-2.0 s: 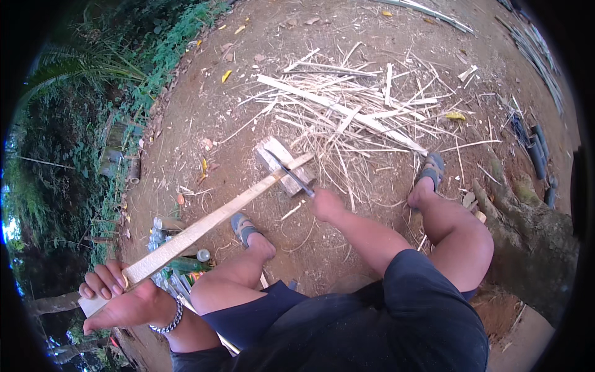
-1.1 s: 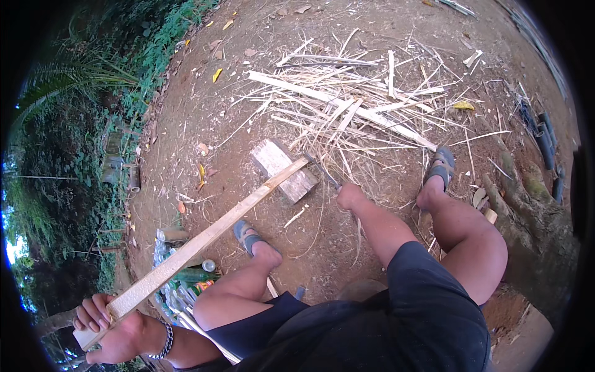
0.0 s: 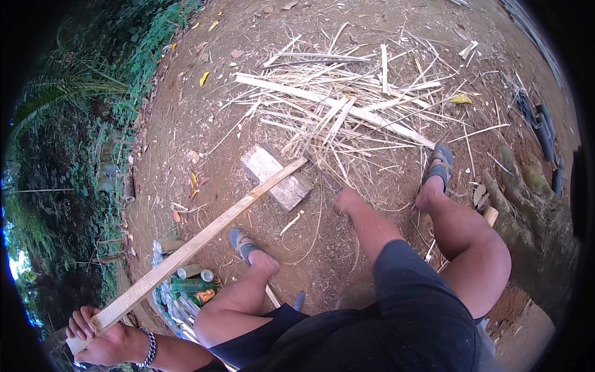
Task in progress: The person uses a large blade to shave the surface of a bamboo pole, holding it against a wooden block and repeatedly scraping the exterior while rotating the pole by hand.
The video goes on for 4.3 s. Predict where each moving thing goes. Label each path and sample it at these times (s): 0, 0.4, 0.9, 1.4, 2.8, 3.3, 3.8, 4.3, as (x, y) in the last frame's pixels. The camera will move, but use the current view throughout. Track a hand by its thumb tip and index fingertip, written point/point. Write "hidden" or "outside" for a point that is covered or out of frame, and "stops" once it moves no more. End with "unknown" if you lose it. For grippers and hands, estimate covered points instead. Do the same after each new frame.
long split bamboo strip: (197, 243) (183, 246) (194, 286) (201, 316) (212, 245) (207, 238) (202, 232) (198, 239)
machete with reddish handle: (327, 177) (322, 180) (201, 265) (210, 266) (258, 202) (313, 169) (329, 170) (306, 171)
left hand: (77, 361)/(79, 337) (70, 354)/(72, 329) outside/(111, 370) outside outside/(98, 363) (73, 360)/(86, 347) (66, 339)/(81, 331) (76, 347)/(87, 334)
right hand: (336, 206)/(339, 201) (329, 203)/(332, 202) (257, 284)/(255, 274) (270, 289)/(267, 277) (306, 216)/(304, 209) (332, 189)/(332, 182) (344, 189)/(345, 189) (324, 195)/(323, 190)

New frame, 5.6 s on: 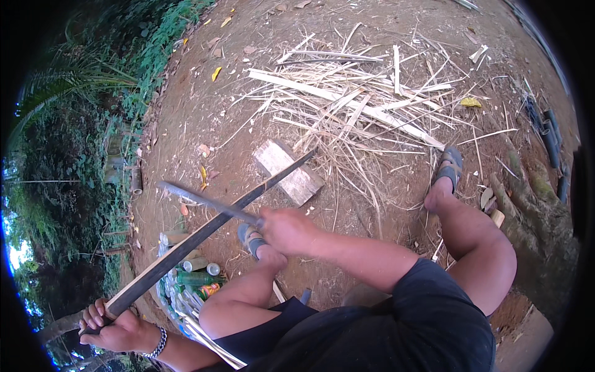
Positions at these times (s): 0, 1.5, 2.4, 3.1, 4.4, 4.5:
long split bamboo strip: (206, 230) (199, 287) (210, 252) (212, 224) (173, 231) (175, 231)
machete with reddish handle: (219, 207) (232, 241) (254, 207) (292, 179) (336, 171) (336, 163)
left hand: (82, 340)/(90, 328) outside/(126, 369) (106, 371)/(110, 354) (75, 344)/(87, 332) (75, 341)/(80, 333) (82, 347)/(86, 340)
right hand: (267, 231)/(267, 222) (280, 265)/(285, 256) (303, 228)/(300, 217) (319, 202)/(319, 199) (332, 200)/(334, 197) (321, 192)/(323, 188)

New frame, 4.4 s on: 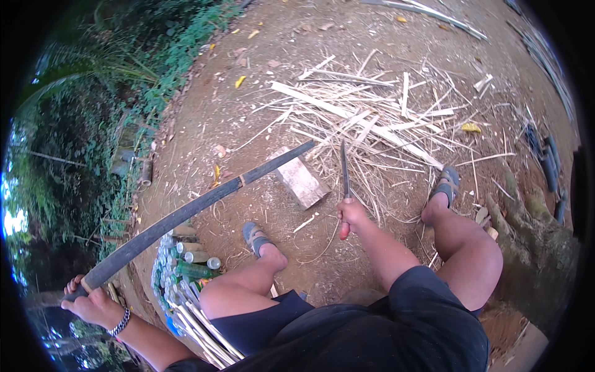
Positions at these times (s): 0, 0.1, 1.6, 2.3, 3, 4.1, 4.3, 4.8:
long split bamboo strip: (190, 209) (191, 210) (325, 137) (386, 160) (119, 271) (159, 259) (153, 267) (160, 249)
machete with reddish handle: (346, 179) (348, 170) (491, 108) (514, 104) (460, 94) (233, 178) (120, 153) (142, 106)
left hand: (62, 295)/(70, 288) (68, 304)/(75, 298) (178, 258)/(181, 255) (157, 217)/(157, 204) unknown
right hand: (339, 204)/(342, 202) (331, 194)/(333, 191) (438, 117)/(437, 101) (424, 140)/(435, 113) (395, 171)/(414, 151) (255, 256)/(264, 235) (179, 262)/(183, 229) (196, 251)/(219, 231)

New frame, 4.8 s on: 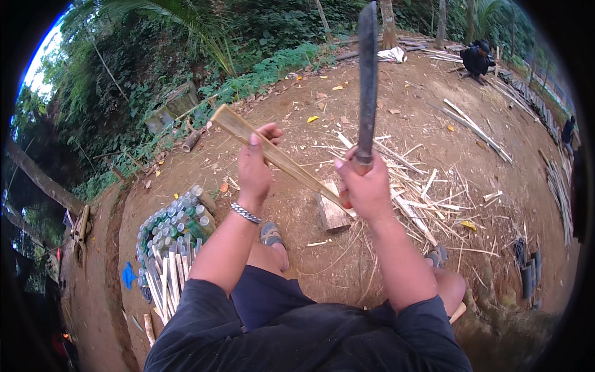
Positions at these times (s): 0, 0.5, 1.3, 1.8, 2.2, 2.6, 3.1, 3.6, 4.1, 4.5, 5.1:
long split bamboo strip: (283, 162) (295, 172) (306, 188) (307, 190) (309, 190) (316, 183) (310, 178) (306, 182) (306, 184) (316, 187) (323, 189)
machete with reddish handle: (367, 100) (397, 232) (313, 201) (314, 204) (327, 213) (339, 211) (350, 222) (330, 216) (354, 231) (346, 211) (351, 223)
left hand: (254, 135)/(271, 127) (227, 136)/(249, 138) (221, 160)/(239, 157) (222, 165)/(241, 162) (227, 162)/(244, 160) (245, 141)/(256, 141) (234, 108)/(261, 116) (231, 114)/(255, 125) (225, 128)/(248, 135) (246, 158)/(248, 152) (266, 157)/(256, 157)
right hand: (336, 163)/(348, 162) (392, 238)/(397, 237) (328, 232)/(328, 230) (328, 235)/(329, 229) (340, 238)/(339, 234) (344, 236)/(344, 230) (350, 243)/(351, 241) (343, 241)/(345, 241) (354, 249)/(355, 249) (353, 238)/(352, 237) (354, 248)/(356, 246)

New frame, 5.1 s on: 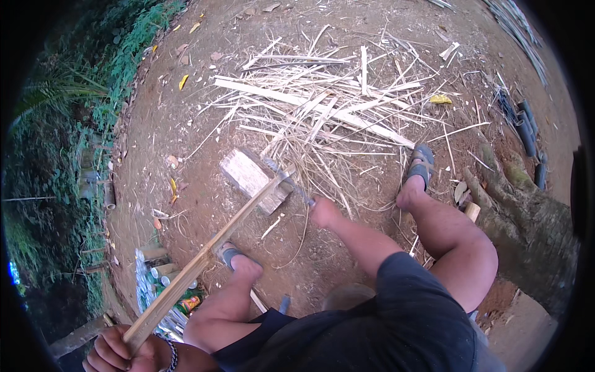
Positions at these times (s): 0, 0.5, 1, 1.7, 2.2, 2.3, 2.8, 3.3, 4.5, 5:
long split bamboo strip: (197, 263) (168, 264) (174, 274) (180, 265) (186, 242) (183, 243) (182, 243) (184, 245) (173, 243) (170, 252)
machete with reddish handle: (292, 183) (301, 174) (185, 250) (235, 207) (245, 212) (292, 175) (269, 189) (254, 195) (309, 173) (314, 183)
right hand: (314, 212)/(315, 205) (310, 203)/(313, 203) (246, 268)/(241, 255) (282, 229)/(279, 221) (291, 218)/(286, 213) (314, 200)/(313, 197) (305, 207)/(305, 202) (292, 216)/(289, 210) (328, 200)/(328, 198) (332, 202)/(329, 197)

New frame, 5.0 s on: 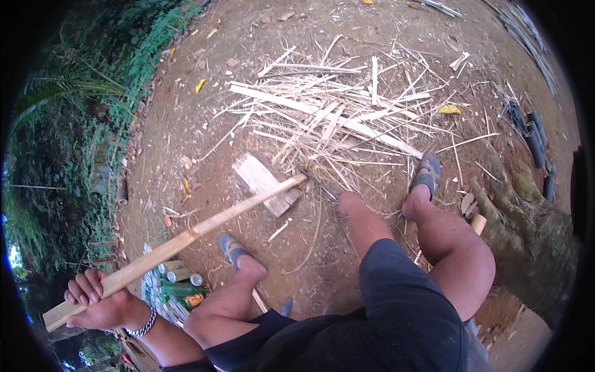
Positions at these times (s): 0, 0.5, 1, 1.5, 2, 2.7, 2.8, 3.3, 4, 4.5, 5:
long split bamboo strip: (180, 242) (168, 226) (166, 236) (171, 231) (183, 202) (175, 217) (177, 220) (179, 218) (183, 218) stops
machete with reddish handle: (325, 189) (322, 182) (188, 221) (233, 198) (327, 168) (252, 182) (228, 190) (295, 175) (306, 168) (266, 179) (312, 170)
left hand: (70, 328)/(78, 300) (72, 307)/(78, 282) (79, 305)/(89, 292) (78, 302)/(90, 291) (64, 265)/(77, 258) (71, 277)/(82, 270) (73, 283)/(84, 276) (72, 281)/(84, 274) (75, 297)/(87, 285) stops
right hand: (341, 208)/(339, 204) (327, 208)/(331, 207) (246, 244)/(244, 235) (278, 218)/(278, 210) (336, 195)/(334, 190) (283, 206)/(281, 198) (273, 208)/(271, 203) (317, 191)/(316, 186) (315, 185)/(318, 182) (298, 194)/(299, 189) (321, 191)/(324, 189)

